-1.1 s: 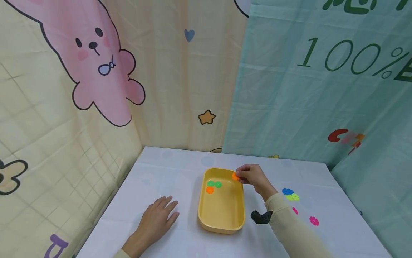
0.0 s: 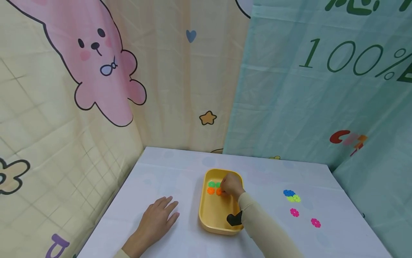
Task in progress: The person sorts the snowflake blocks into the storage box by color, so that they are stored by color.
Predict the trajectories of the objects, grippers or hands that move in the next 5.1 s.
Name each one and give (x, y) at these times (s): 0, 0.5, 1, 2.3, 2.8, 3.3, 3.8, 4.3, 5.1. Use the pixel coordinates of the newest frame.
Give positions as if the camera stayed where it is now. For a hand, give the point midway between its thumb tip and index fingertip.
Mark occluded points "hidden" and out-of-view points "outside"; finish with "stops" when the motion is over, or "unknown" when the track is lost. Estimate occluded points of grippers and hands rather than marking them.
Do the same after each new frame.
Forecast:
blue snowflake block: (286, 193) (286, 193) (286, 193) (286, 193) (286, 193) (286, 192) (285, 194) (286, 194) (272, 184)
right hand: (221, 191) (222, 192) (222, 180) (292, 188) (286, 190) (285, 193) (285, 195) (286, 197) (274, 183)

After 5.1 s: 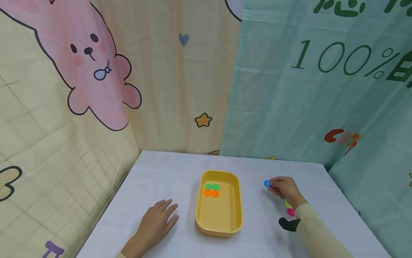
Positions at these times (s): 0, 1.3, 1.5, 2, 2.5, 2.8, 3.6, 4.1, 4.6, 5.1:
blue snowflake block: (267, 183) (226, 180) (221, 181) (213, 187) (208, 196) (207, 199) stops
left hand: (175, 214) (179, 214) (182, 214) (193, 216) (201, 218) stops
right hand: (270, 183) (227, 178) (221, 180) (213, 186) (208, 194) (207, 197) (208, 199) (207, 199) (215, 182) (256, 170)

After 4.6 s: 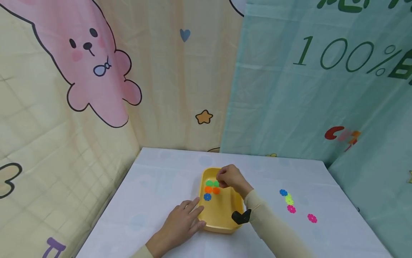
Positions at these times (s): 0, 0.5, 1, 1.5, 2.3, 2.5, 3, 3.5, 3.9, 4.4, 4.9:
blue snowflake block: (283, 192) (283, 192) (283, 192) (283, 192) (283, 192) (282, 192) (280, 190) (280, 192) (276, 193) (265, 180) (254, 172)
right hand: (216, 180) (257, 167) (290, 179) (295, 190) (287, 191) (283, 191) (281, 193) (280, 194) (276, 191) (266, 179) (255, 171)

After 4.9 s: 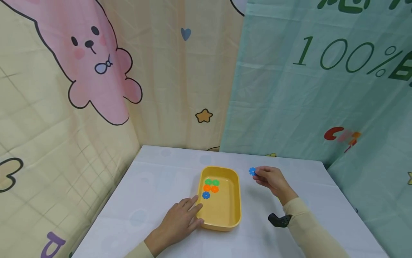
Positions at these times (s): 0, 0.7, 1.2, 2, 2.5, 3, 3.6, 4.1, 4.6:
blue snowflake block: (252, 171) (242, 169) (235, 169) (217, 188) (214, 195) stops
right hand: (254, 171) (244, 167) (236, 168) (216, 187) (214, 194) (213, 194) (216, 184) (242, 178) (272, 177)

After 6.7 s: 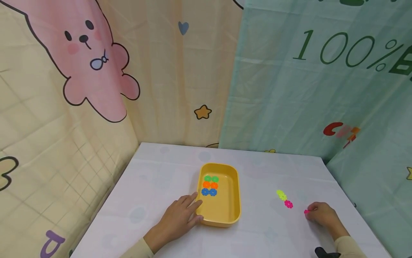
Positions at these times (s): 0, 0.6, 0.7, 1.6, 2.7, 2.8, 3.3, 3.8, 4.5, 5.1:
pink snowflake block: (307, 212) (306, 214) (304, 212) (279, 192) (247, 176) (243, 176) (224, 178) (211, 185) (205, 197) (204, 197)

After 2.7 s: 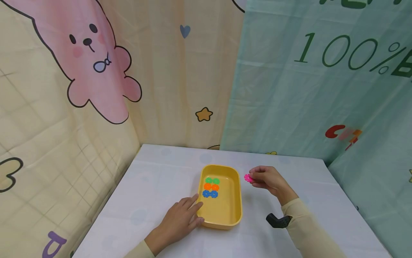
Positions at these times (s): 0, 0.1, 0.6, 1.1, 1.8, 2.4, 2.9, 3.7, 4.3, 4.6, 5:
pink snowflake block: (248, 178) (244, 178) (225, 180) (212, 186) (206, 199) stops
right hand: (248, 174) (244, 174) (224, 175) (211, 182) (204, 196) (203, 196) (204, 196) (235, 179) (278, 184) (288, 192) (289, 205)

